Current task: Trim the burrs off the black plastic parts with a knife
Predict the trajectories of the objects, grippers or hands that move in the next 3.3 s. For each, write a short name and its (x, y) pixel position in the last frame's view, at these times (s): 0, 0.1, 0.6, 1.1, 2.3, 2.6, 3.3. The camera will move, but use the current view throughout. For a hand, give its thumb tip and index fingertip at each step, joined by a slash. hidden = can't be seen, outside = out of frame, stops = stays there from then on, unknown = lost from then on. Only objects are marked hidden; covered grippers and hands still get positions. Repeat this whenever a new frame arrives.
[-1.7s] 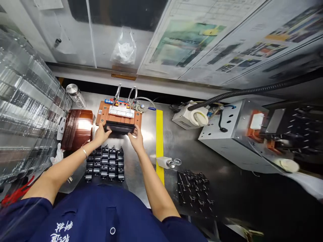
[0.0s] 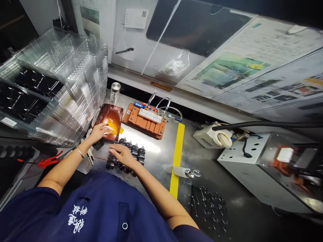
amber film strip: (113, 128) (113, 134) (122, 141) (174, 147) (166, 129) (153, 123) (153, 117)
left hand: (108, 129)/(110, 127) (111, 133)/(114, 130) (118, 141)/(119, 143) (105, 112)/(103, 111) (157, 118)/(155, 127) (145, 118)/(142, 118) (142, 113)/(142, 113)
right hand: (110, 150)/(107, 147) (113, 142)/(111, 138) (127, 141)/(128, 141) (179, 150)/(177, 152) (181, 131)/(179, 132) (166, 127)/(166, 128) (163, 123)/(164, 125)

